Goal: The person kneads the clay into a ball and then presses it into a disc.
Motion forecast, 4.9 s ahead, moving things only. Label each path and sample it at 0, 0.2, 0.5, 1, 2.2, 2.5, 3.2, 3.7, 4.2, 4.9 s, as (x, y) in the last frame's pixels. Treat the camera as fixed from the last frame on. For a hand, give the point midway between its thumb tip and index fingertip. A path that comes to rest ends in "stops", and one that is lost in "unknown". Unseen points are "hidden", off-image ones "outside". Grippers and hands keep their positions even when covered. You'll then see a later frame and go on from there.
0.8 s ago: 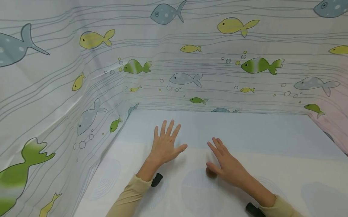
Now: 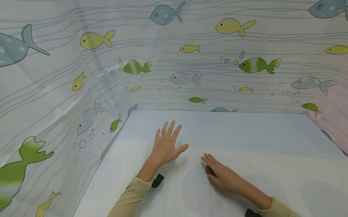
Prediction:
brown clay ball: (210, 171) (211, 169) (219, 159) (222, 142) (202, 137) (202, 138) (212, 135) hidden hidden (208, 126)
right hand: (202, 166) (203, 164) (211, 154) (215, 137) (196, 131) (200, 123) (217, 112) (214, 114) (205, 115) (211, 111)

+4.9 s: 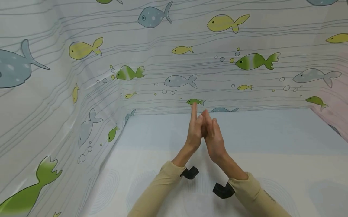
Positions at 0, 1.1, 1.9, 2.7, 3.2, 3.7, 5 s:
brown clay ball: (204, 130) (204, 136) (198, 134) (209, 136) (208, 134) stops
left hand: (194, 109) (195, 125) (187, 107) (203, 124) (200, 122) (194, 115) (197, 117)
right hand: (207, 114) (209, 110) (202, 118) (217, 108) (215, 108) (208, 114) (215, 108)

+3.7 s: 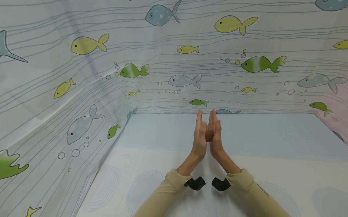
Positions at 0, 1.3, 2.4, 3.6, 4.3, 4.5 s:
brown clay ball: (209, 136) (211, 135) (216, 133) (203, 131) (213, 132) (215, 133)
left hand: (199, 116) (202, 118) (207, 119) (194, 108) (206, 117) (207, 119)
right hand: (213, 115) (220, 110) (221, 106) (211, 114) (221, 107) (223, 106)

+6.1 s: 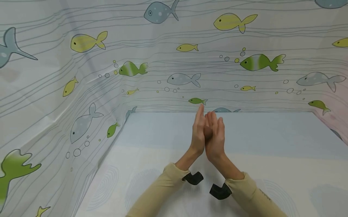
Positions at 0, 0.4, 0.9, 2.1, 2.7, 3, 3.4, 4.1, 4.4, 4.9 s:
brown clay ball: (208, 133) (212, 132) (213, 133) (200, 131) (208, 133) (211, 133) (213, 131) (201, 134) (201, 131) (209, 133)
left hand: (199, 111) (204, 118) (205, 123) (188, 105) (200, 116) (203, 119) (205, 121) (189, 111) (190, 108) (202, 119)
right hand: (215, 114) (221, 108) unknown

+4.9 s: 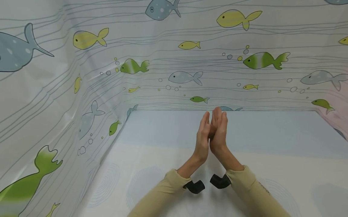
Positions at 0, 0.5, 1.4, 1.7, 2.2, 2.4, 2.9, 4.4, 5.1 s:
brown clay ball: (212, 132) (215, 132) (202, 131) (203, 131) (215, 133) (215, 133) (218, 133) (211, 137) (218, 134)
left hand: (204, 118) (209, 123) (190, 107) (195, 110) (207, 120) (208, 122) (210, 120) (204, 118) (212, 122)
right hand: (220, 110) (225, 106) (205, 124) (209, 119) (221, 111) (224, 109) (225, 113) (218, 113) (228, 108)

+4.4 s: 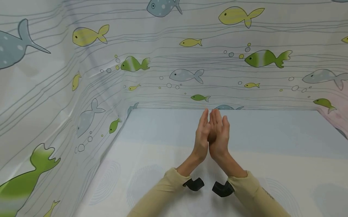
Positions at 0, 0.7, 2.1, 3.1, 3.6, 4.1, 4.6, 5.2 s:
brown clay ball: (212, 136) (218, 133) (211, 134) (210, 135) (203, 134) (209, 135) (214, 133) (207, 134)
left hand: (205, 116) (212, 120) (203, 115) (203, 116) (191, 107) (202, 117) (206, 118) (199, 111)
right hand: (219, 112) (229, 107) (218, 111) (215, 115) (209, 123) (217, 113) (222, 108) (211, 116)

